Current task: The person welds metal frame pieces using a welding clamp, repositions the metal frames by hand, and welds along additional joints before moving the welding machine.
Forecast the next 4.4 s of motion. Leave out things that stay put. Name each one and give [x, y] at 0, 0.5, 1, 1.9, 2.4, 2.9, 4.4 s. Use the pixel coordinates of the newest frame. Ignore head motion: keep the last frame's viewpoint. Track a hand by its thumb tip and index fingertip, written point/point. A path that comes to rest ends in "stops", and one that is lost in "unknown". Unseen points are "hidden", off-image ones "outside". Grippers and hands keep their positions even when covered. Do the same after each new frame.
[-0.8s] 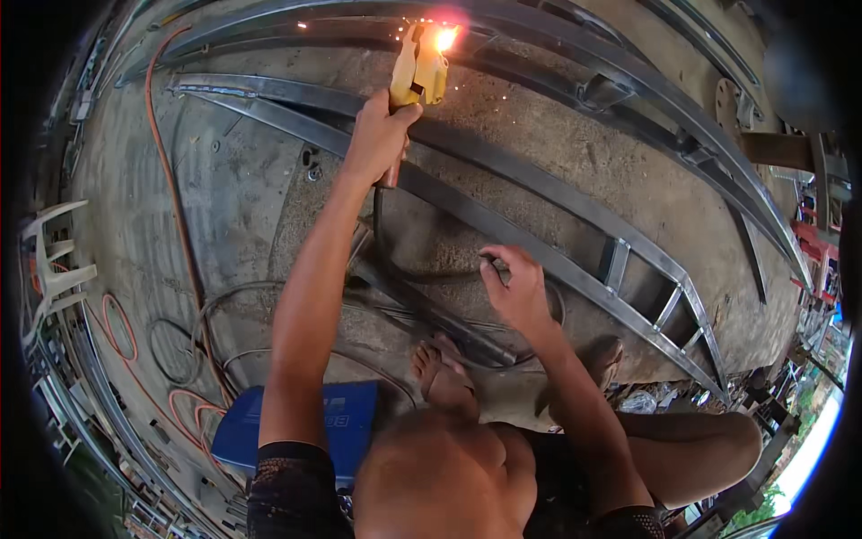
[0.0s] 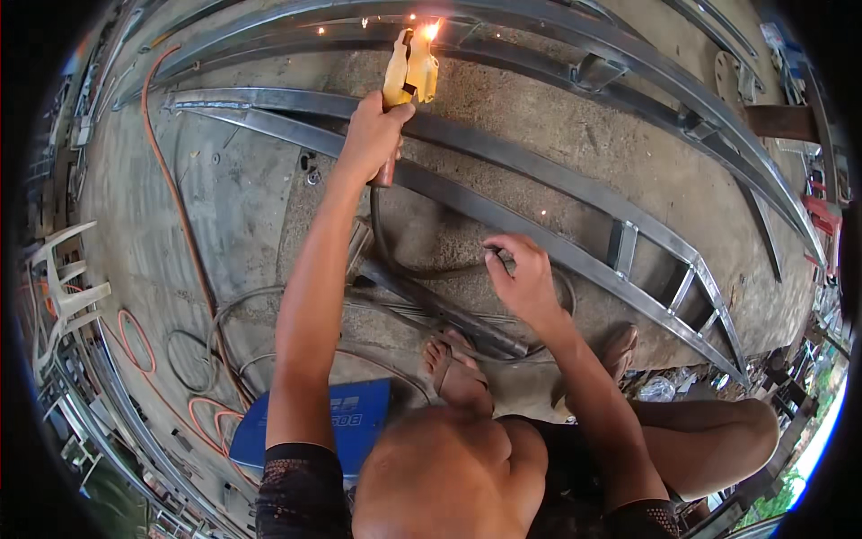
yellow welding electrode clamp: [407, 81] [401, 80] [408, 87] [570, 172] [610, 141] [506, 156] [522, 217]
left hand: [408, 105]/[401, 111] [408, 103]/[400, 107] [414, 108]/[405, 111] [521, 289]/[528, 243] [220, 340]/[222, 340] [215, 388]/[214, 386] [286, 313]/[293, 302]
right hand: [490, 257]/[490, 244] [489, 256]/[490, 244] [490, 257]/[489, 245] [563, 189]/[549, 162] [602, 185]/[602, 133] [524, 203]/[507, 139] [537, 271]/[537, 238]

